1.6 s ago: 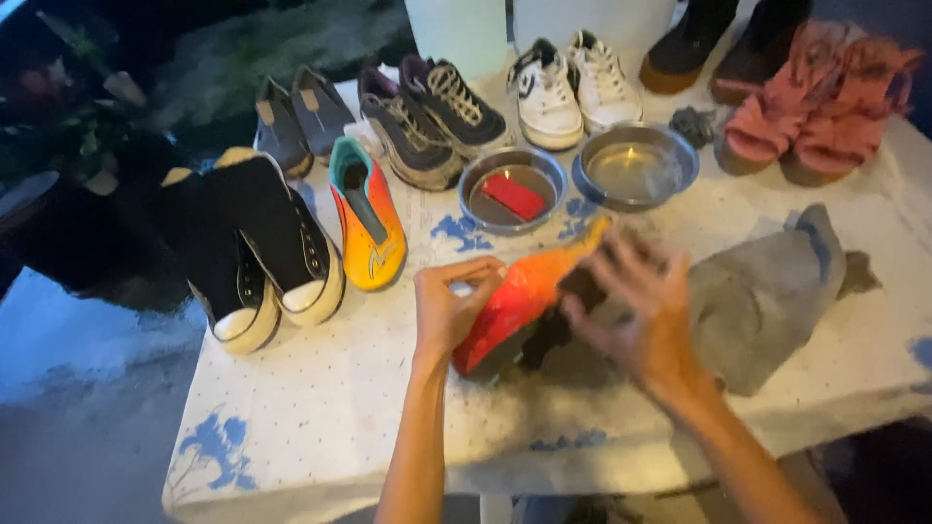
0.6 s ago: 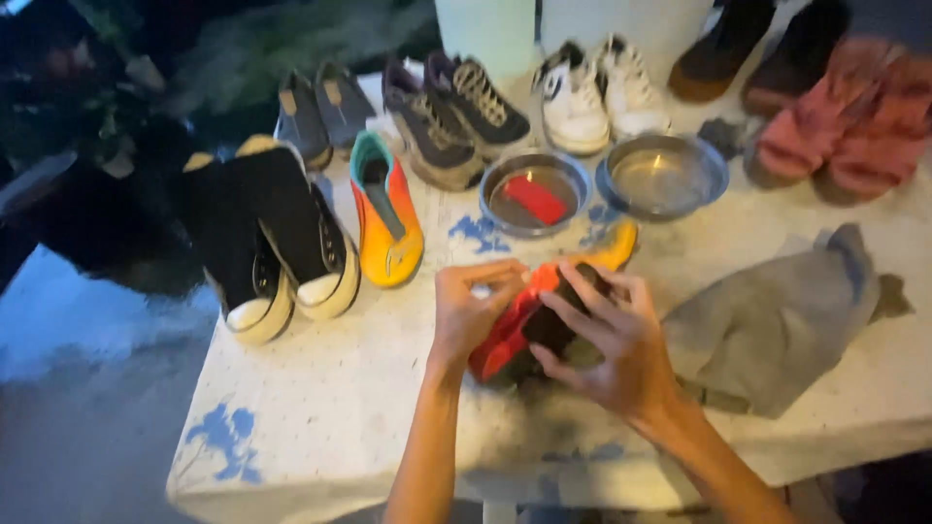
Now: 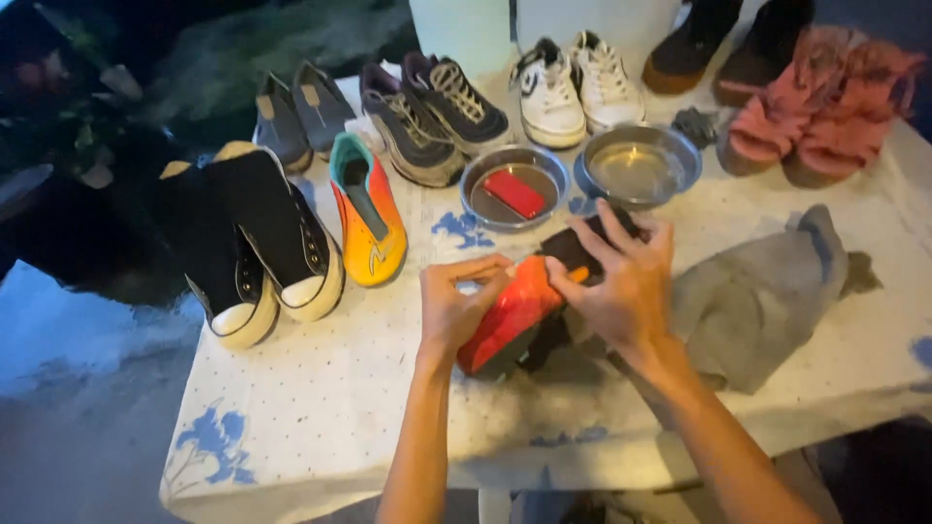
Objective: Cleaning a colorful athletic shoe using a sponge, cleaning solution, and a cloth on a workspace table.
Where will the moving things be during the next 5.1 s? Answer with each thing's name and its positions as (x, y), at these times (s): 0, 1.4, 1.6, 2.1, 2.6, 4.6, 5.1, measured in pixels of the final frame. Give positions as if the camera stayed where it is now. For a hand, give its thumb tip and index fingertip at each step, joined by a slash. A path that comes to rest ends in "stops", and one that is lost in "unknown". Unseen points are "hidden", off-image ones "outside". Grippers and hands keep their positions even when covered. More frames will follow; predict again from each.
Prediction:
pink-orange-yellow cleat: (524, 298) (551, 292) stops
black sponge: (588, 243) (564, 163) (529, 183) (521, 180) stops
gray cloth: (757, 303) (757, 303) (757, 303) (757, 303) (757, 303) (798, 296) (806, 284)
right hand: (553, 260)/(572, 223) (562, 201)/(557, 144) (526, 208)/(499, 173) (651, 236)/(647, 173) (683, 388)/(671, 305) (805, 314)/(846, 326) (876, 241)/(821, 238)

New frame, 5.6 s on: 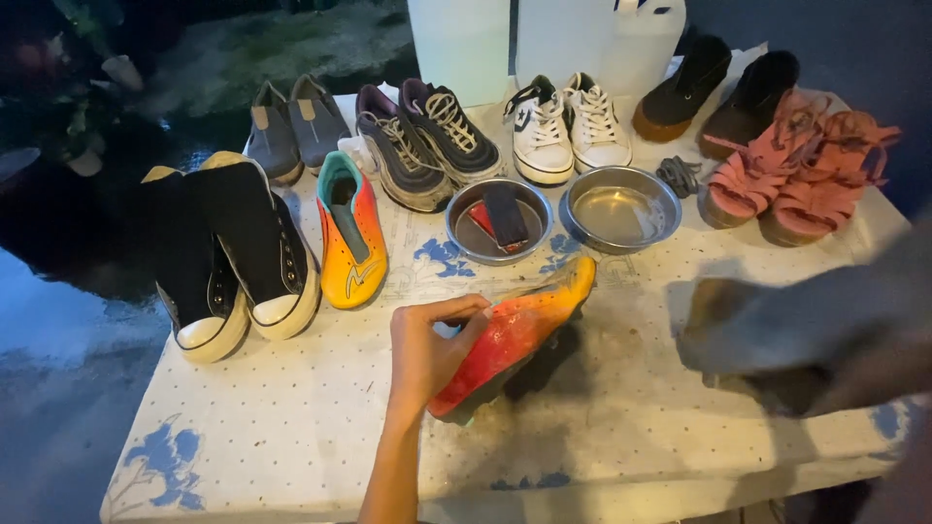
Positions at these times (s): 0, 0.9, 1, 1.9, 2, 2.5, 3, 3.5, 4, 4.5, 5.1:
pink-orange-yellow cleat: (515, 332) (510, 339) (509, 339) (508, 322) (506, 318) (511, 332) (508, 339) (512, 345) (487, 356) (457, 372) (498, 338)
gray cloth: (742, 356) (694, 357) (692, 356) (618, 372) (618, 369) (634, 352) (649, 369) (655, 380) (633, 373) (601, 371) (631, 367)
left hand: (481, 317)/(491, 301) (492, 316)/(496, 306) (492, 316)/(496, 305) (485, 311)/(488, 304) (481, 310)/(484, 303) (485, 320)/(487, 301) (482, 330)/(492, 308) (496, 334)/(503, 311) (454, 281)/(466, 259) (428, 271)/(461, 255) (417, 277)/(456, 257)

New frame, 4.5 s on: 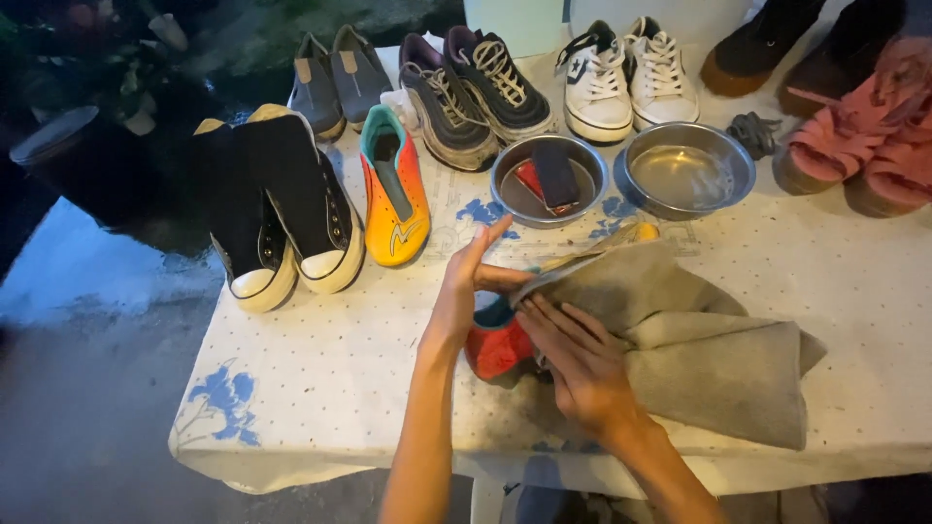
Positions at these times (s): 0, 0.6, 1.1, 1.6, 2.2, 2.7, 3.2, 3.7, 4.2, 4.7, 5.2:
pink-orange-yellow cleat: (504, 335) (547, 303) (554, 300) (569, 307) (557, 295) (544, 305) (535, 301) (564, 288) (556, 298) (558, 296) (544, 303)
gray cloth: (681, 335) (694, 338) (734, 342) (737, 335) (752, 355) (649, 303) (625, 333) (646, 340) (677, 286) (697, 337) (684, 302)
left hand: (478, 230)/(511, 216) (467, 237)/(505, 218) (474, 243)/(508, 222) (540, 333)/(535, 239) (529, 379)/(522, 251) (526, 396)/(526, 260) (527, 393)/(516, 243) (533, 389)/(490, 226) (530, 395)/(497, 234) (528, 392)/(493, 234) (529, 400)/(502, 243)
right hand: (559, 358)/(520, 320) (733, 371)/(745, 332) (738, 387)/(730, 334) (742, 351)/(764, 396) (721, 343)/(778, 295) (585, 297)/(584, 274) (570, 346)/(559, 318) (522, 372)/(510, 333) (667, 306)/(634, 254) (658, 364)/(647, 335) (585, 312)/(569, 269)

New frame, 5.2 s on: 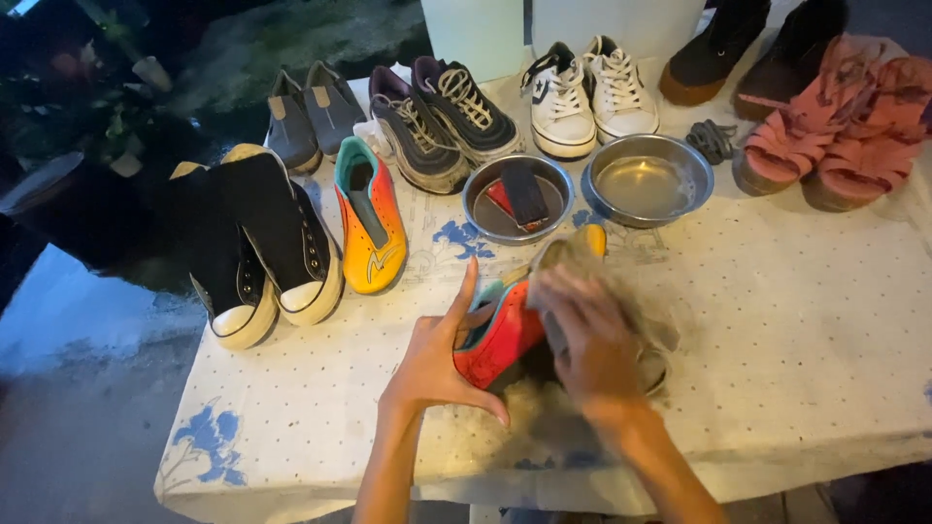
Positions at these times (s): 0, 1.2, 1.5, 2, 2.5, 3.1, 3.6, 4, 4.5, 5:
pink-orange-yellow cleat: (514, 317) (525, 302) (525, 303) (522, 299) (556, 333) (565, 301) (570, 304) (593, 277) (588, 299) (575, 309)
gray cloth: (612, 313) (578, 366) (635, 326) (580, 364) (779, 356) stops
left hand: (505, 414)/(471, 261) (493, 399)/(468, 257) (492, 399)/(472, 260) (492, 396)/(471, 260) (486, 385)/(493, 262) (384, 265)/(405, 270) (424, 335)/(434, 328) (416, 341)/(426, 345) (425, 339)/(413, 303) (406, 346)/(424, 395)
right hand: (559, 322)/(538, 282) (555, 435)/(513, 400) (668, 307)/(673, 269) (548, 412)/(533, 384) (724, 347)/(777, 269) (609, 337)/(626, 293) (611, 337)/(635, 291) (636, 328)/(676, 282) (630, 341)/(659, 301) (621, 350)/(647, 307)

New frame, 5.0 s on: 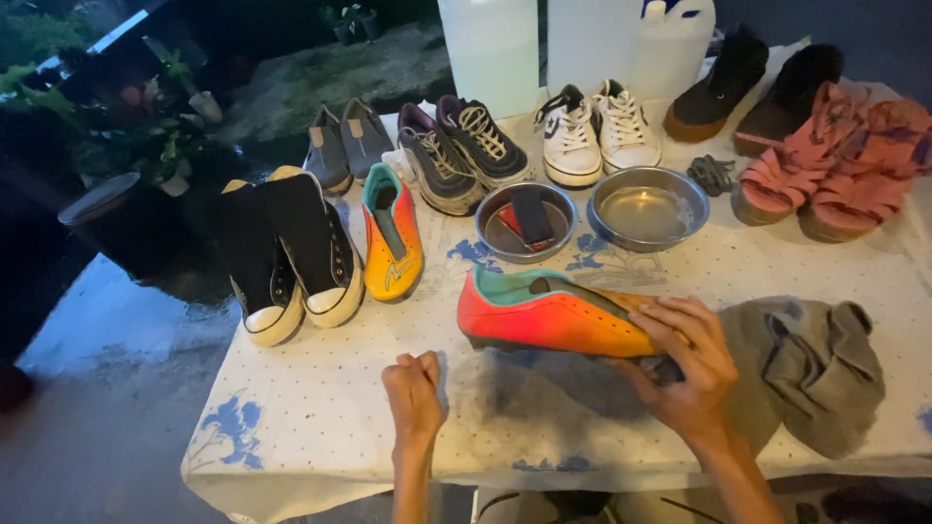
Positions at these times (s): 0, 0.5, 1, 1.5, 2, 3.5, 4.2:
pink-orange-yellow cleat: (568, 316) (535, 309) (539, 319) (543, 339) (540, 340) (538, 330) (533, 324)
black sponge: (532, 215) (532, 215) (531, 211) (534, 215) (511, 230) (513, 195) (523, 198)
left hand: (414, 347)/(429, 394) (426, 292)/(439, 262) (444, 233)/(460, 253) (446, 259)/(486, 274) (439, 256)/(486, 266) (439, 251)/(474, 255) (442, 244)/(474, 248)
right hand: (609, 355)/(634, 316) (583, 366)/(599, 319) (538, 232)/(539, 201) (544, 243)/(517, 199) (537, 251)/(493, 205) (538, 210)/(489, 166) (555, 211)/(497, 176)

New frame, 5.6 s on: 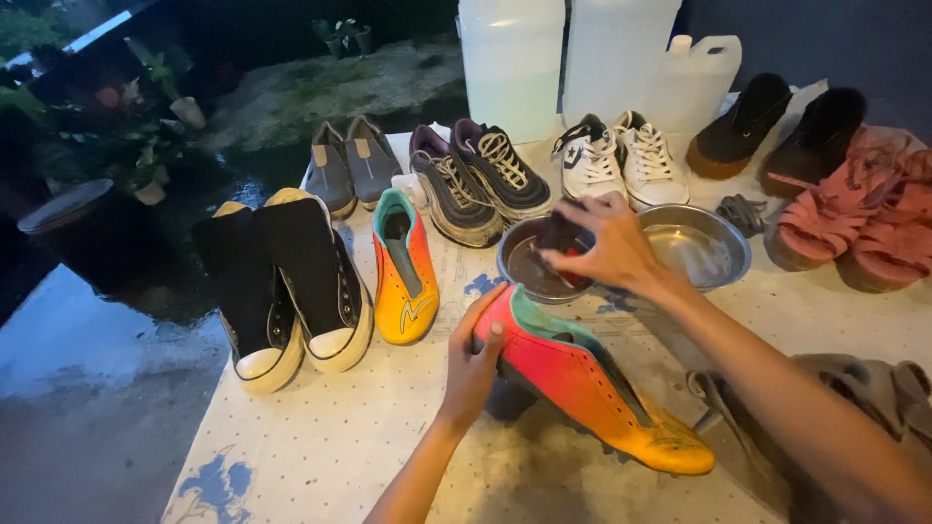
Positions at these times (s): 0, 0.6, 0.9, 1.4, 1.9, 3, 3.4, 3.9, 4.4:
black sponge: (564, 236) (557, 245) (573, 234) (566, 243) (564, 243) (604, 213) (676, 238) (675, 243) (661, 253)
right hand: (545, 262)/(555, 216) (546, 275)/(549, 226) (556, 257)/(569, 217) (549, 263)/(568, 218) (540, 261)/(566, 218) (578, 229)/(601, 206) (645, 254)/(681, 240) (638, 249)/(674, 231) (639, 269)/(679, 242)

